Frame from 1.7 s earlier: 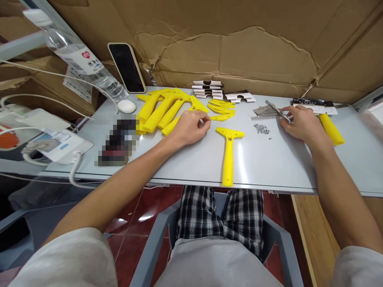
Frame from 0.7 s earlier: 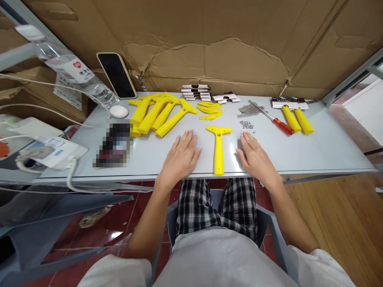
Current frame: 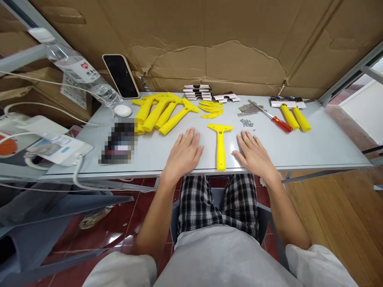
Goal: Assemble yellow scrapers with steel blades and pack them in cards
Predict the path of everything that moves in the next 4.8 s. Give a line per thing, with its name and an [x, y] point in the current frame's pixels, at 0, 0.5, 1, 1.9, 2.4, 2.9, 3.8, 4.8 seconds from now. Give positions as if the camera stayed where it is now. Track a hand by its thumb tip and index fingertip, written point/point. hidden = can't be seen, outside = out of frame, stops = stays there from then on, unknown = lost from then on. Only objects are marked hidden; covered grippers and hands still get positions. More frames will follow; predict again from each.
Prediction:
steel scraper blade: hidden hidden hidden [241, 106] [237, 100] [219, 113] [219, 116] [220, 120]
left hand: [201, 146]/[198, 134] [202, 147]/[199, 134] [206, 126]/[207, 126] [214, 130]/[215, 125] [214, 129]/[215, 125] [216, 129]/[213, 114] [212, 120]/[213, 116] [209, 120]/[212, 119]
right hand: [232, 152]/[237, 136] [252, 113]/[245, 111] [247, 109]/[244, 107] [238, 105]/[241, 105] [238, 101]/[236, 101] [222, 117]/[227, 114] [226, 120]/[228, 115] [227, 120]/[230, 120]

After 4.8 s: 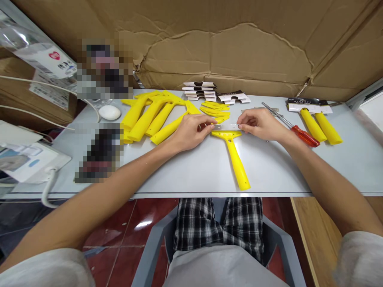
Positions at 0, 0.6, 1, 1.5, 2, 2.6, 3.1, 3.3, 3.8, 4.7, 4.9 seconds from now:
left hand: [213, 126]/[216, 125] [215, 132]/[218, 124] [215, 136]/[217, 127] [213, 135]/[217, 128] [213, 133]/[218, 131] [214, 133]/[217, 130] [214, 132]/[217, 131] [214, 132]/[217, 130] [213, 131]/[216, 129] [213, 155]/[210, 140] [213, 155]/[211, 138]
right hand: [235, 129]/[238, 127] [237, 135]/[236, 126] [237, 136]/[237, 131] [236, 138]/[235, 131] [235, 136]/[234, 135] [236, 135]/[232, 134] [236, 135]/[233, 133] [237, 134]/[234, 132] [237, 134]/[235, 130] [249, 158]/[244, 140] [245, 155]/[243, 139]

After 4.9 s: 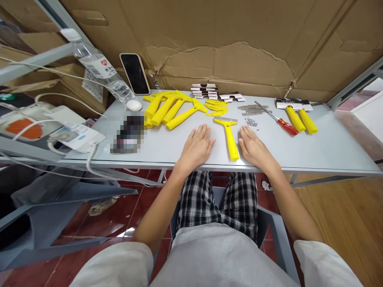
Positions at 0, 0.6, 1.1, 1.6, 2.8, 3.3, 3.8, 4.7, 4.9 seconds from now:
yellow blade clamp plate: hidden hidden hidden hidden hidden hidden [218, 110] [225, 101] [226, 104]
left hand: [213, 140]/[212, 128] [211, 140]/[208, 129] [211, 140]/[209, 129] [211, 139]/[208, 129] [211, 140]/[210, 130] [211, 139]/[210, 131] [212, 108]/[216, 108] [224, 107]/[223, 89] [225, 108]/[222, 100]

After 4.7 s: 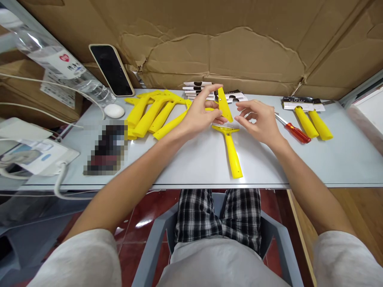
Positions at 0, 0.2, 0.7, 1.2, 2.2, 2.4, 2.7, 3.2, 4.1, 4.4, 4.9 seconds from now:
yellow blade clamp plate: [224, 105] [227, 109] [227, 118] [227, 124] [227, 122] [227, 123] [227, 123] [228, 123] [225, 126] stops
left hand: [223, 113]/[222, 90] [225, 114]/[221, 104] [223, 117]/[224, 114] [217, 125]/[218, 121] [219, 118]/[217, 113] [221, 121]/[218, 118] [219, 118]/[216, 114] [220, 118]/[216, 114] [214, 122]/[217, 121] [213, 126]/[218, 124] [213, 130]/[218, 126]
right hand: [234, 118]/[233, 107] [229, 123]/[231, 114] [234, 119]/[237, 114] [234, 120]/[237, 115] [238, 124]/[236, 122] [240, 124]/[237, 123] [237, 128]/[234, 124] [237, 127]/[234, 121] [240, 126]/[234, 127] [241, 128]/[233, 128] [241, 130]/[234, 131]

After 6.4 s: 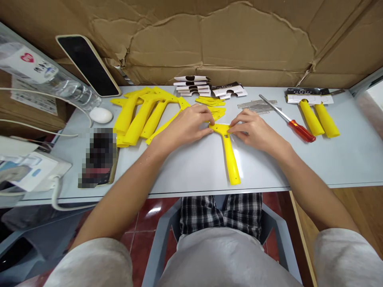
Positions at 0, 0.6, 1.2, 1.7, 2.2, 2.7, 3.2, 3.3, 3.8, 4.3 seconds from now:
left hand: [212, 129]/[214, 127] [207, 124]/[211, 117] [216, 155]/[212, 139] [216, 155]/[209, 137] [216, 155]/[209, 137] [216, 155]/[209, 137] [215, 156]/[209, 138] [215, 155]/[210, 140] [200, 121]/[201, 120] [202, 124]/[208, 120]
right hand: [234, 129]/[225, 133] [250, 122]/[237, 115] [242, 153]/[239, 137] [240, 154]/[239, 138] [240, 154]/[238, 137] [240, 154]/[238, 137] [240, 155]/[238, 138] [240, 155]/[237, 141] [255, 119]/[256, 121] [262, 120]/[256, 123]

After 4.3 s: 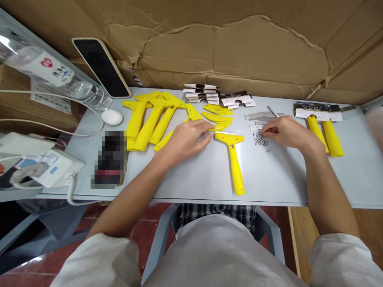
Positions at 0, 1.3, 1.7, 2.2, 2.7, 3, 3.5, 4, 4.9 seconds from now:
small screw: [262, 134] [244, 134] [224, 135] [223, 133] hidden hidden hidden hidden hidden
left hand: [209, 134]/[214, 129] [215, 138]/[219, 128] [215, 137]/[220, 128] [215, 137]/[219, 128] [217, 140]/[222, 138] [216, 139]/[222, 138] [216, 139]/[221, 139] [216, 139]/[223, 138] [217, 138]/[225, 133]
right hand: [267, 133]/[261, 134] [246, 132]/[243, 133] [226, 136]/[223, 137] [226, 133]/[222, 134] [244, 139]/[232, 139] [242, 139]/[232, 141] [241, 140]/[232, 142] [242, 140]/[232, 142] [247, 139]/[237, 139]

